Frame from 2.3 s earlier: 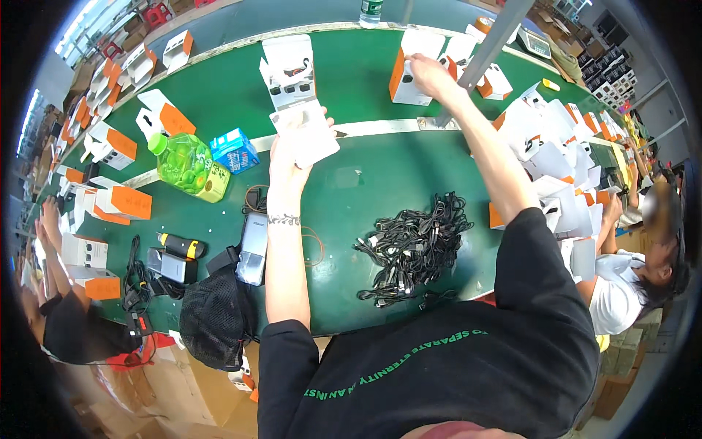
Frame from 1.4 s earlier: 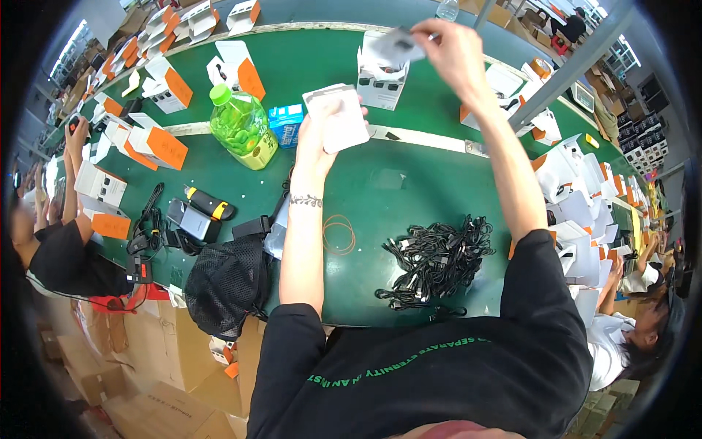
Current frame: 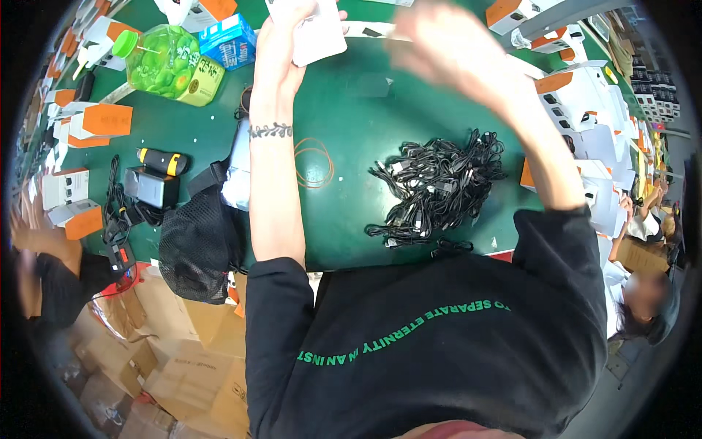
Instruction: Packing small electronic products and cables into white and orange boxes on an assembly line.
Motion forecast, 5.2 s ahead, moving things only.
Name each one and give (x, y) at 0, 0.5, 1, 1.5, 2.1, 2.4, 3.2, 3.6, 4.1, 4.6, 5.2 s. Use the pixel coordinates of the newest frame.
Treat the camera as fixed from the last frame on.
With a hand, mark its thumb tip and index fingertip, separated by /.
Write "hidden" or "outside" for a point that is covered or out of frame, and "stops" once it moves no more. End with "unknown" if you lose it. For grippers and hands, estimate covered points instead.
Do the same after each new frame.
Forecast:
stack of white instruction leaflets: (316, 30) (330, 21) (330, 15) (304, 11) (324, 9) (295, 22) (303, 19) (298, 18) (300, 0) (280, 11) (290, 17)
white and orange product box: (201, 11) (201, 11) (201, 11) (201, 11) (201, 11) (201, 11) outside outside outside outside outside
left hand: (309, 3)/outside (329, 6)/outside (308, 14)/(325, 0) outside outside (283, 2)/outside outside outside outside outside outside
right hand: (409, 53)/(407, 41) (466, 56)/(461, 40) outside outside outside outside outside outside outside (411, 37)/(406, 13) outside

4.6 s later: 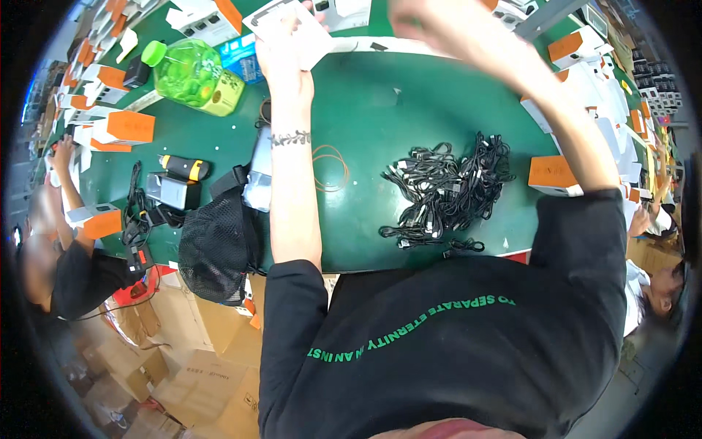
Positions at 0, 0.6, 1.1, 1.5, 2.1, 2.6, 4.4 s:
stack of white instruction leaflets: (292, 31) (301, 36) (323, 8) outside (397, 6) (399, 10) outside
white and orange product box: (344, 11) (344, 11) (344, 11) outside outside (425, 2) (472, 19)
left hand: (289, 14)/(290, 5) (289, 18)/(298, 9) (340, 23)/outside (364, 13)/outside (396, 17)/outside (397, 20)/outside (444, 3)/outside
right hand: (412, 50)/(406, 28) outside outside outside outside outside (456, 23)/outside

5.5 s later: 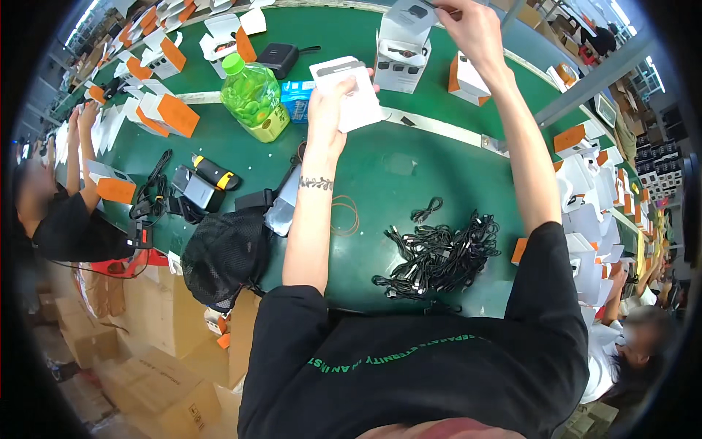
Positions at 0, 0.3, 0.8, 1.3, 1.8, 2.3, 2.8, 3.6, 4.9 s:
stack of white instruction leaflets: (349, 93) (345, 93) (418, 69) (431, 88) (445, 93) (434, 99) (438, 116) (441, 102) (463, 106)
white and orange product box: (401, 61) (401, 61) (427, 70) (437, 69) (444, 73) (458, 82) (455, 91) (463, 90) (476, 101)
white instruction leaflet: (411, 18) (412, 45) (418, 40) (422, 49) (444, 59) (443, 59) (443, 64) (447, 66) hidden
left hand: (358, 82)/(363, 69) (348, 78)/(354, 66) (414, 89)/(421, 70) (423, 96)/(432, 79) (438, 100)/(446, 87) (425, 109)/(440, 88) (416, 120)/(421, 107) (426, 108)/(433, 97) (443, 105)/(457, 95)
right hand: (434, 19)/(429, 14) (425, 37)/(426, 36) (441, 37)/(439, 34) (430, 41)/(428, 37) (454, 56)/(454, 54) (464, 53)/(461, 42) (462, 59)/(459, 51) (466, 82)/(461, 73) (460, 90)/(455, 84)

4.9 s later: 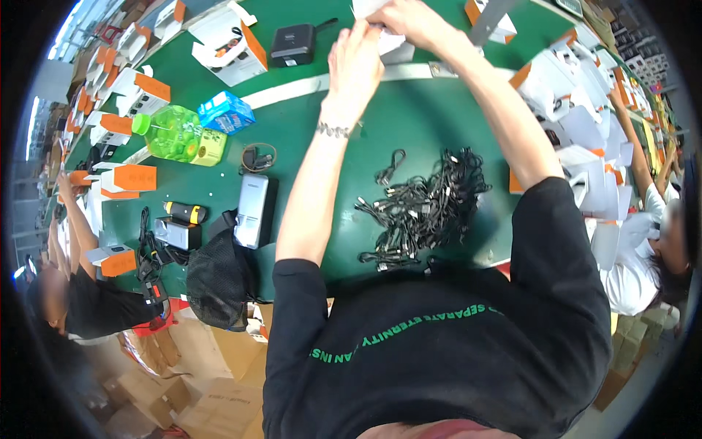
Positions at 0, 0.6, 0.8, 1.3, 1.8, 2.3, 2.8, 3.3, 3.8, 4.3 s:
stack of white instruction leaflets: (388, 43) (414, 18) (308, 42) (264, 76) (286, 77) (189, 285) (151, 193) (273, 71) stops
white and orange product box: (391, 33) (427, 13) (473, 13) stops
small black speaker with strap: (293, 45) (293, 45) (293, 45) (293, 45) (177, 190) (150, 252) (143, 215) stops
left hand: (365, 51)/(377, 33) (394, 32)/(410, 11) (327, 51)/(318, 27) (275, 66)/(266, 47) (249, 52)/(282, 29) (124, 280)/(143, 192) (109, 216)/(105, 132) (285, 59)/(269, 39) (263, 56)/(268, 40) (247, 66)/(261, 52)
right hand: (382, 27)/(374, 22) (399, 157)/(394, 153) (426, 64)/(419, 61) outside (310, 75)/(286, 48) (163, 258)/(144, 229) (248, 124)/(229, 107) (279, 23)/outside outside outside

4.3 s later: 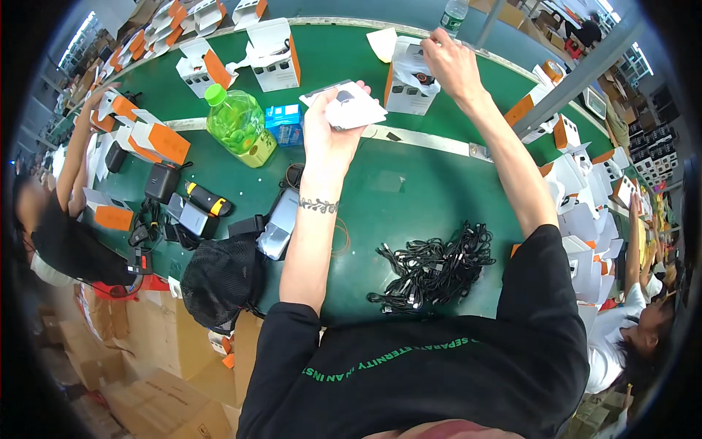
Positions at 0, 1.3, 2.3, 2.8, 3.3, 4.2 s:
stack of white instruction leaflets: (348, 105) (353, 108) (313, 102) (304, 97) (359, 123) (444, 329)
pile of black cables: (434, 270) (434, 270) (434, 270) (434, 270) (434, 270) (455, 257)
left hand: (335, 91)/(346, 84) (345, 95)/(354, 81) (318, 87)/(317, 76) (298, 79)/(294, 70) (331, 94)/(336, 80) (434, 323)/(446, 297)
right hand: (431, 51)/(431, 49) (476, 213)/(473, 199) (369, 23)/(365, 16) (351, 40)/(353, 36) (402, 118)/(404, 105) (484, 244)/(491, 243)

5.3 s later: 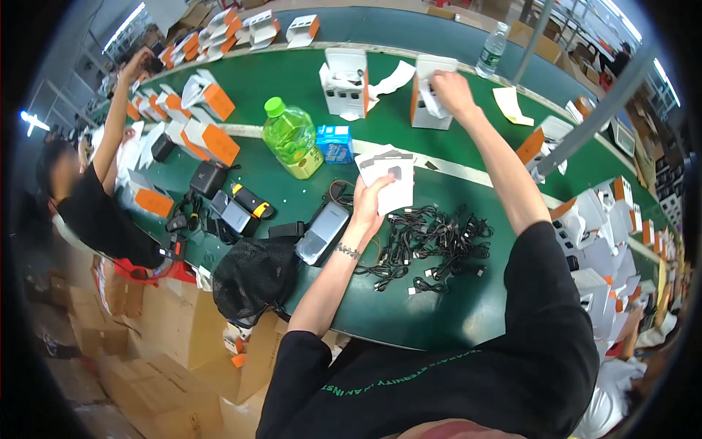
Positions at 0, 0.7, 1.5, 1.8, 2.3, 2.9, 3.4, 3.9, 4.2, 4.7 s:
stack of white instruction leaflets: (387, 179) (383, 183) (375, 181) (344, 134) (347, 82) (376, 122) (377, 129) (381, 149) (354, 155) (381, 140)
white and orange product box: (347, 88) (347, 88) (347, 88) (347, 88) (382, 93) (414, 140) (412, 140) (413, 155) stops
coiled black cable: hidden hidden hidden (407, 109) (386, 85) hidden hidden hidden hidden hidden
left hand: (393, 177)/(393, 160) (387, 173)/(390, 161) (379, 174)/(381, 159) (369, 141)/(356, 123) (364, 93)/(356, 79) (391, 127)/(368, 113) (394, 136)/(375, 118) (398, 153)/(377, 132) (360, 143)/(352, 130) (404, 150)/(384, 124)
right hand: (436, 86)/(438, 86) (386, 38)/(381, 35) (428, 197)/(426, 186) (418, 118)/(417, 109) (415, 95)/(421, 66) (420, 129)/(433, 116) (410, 135)/(422, 113) (416, 136)/(422, 129) (414, 151)/(401, 125) (416, 149)/(396, 132)

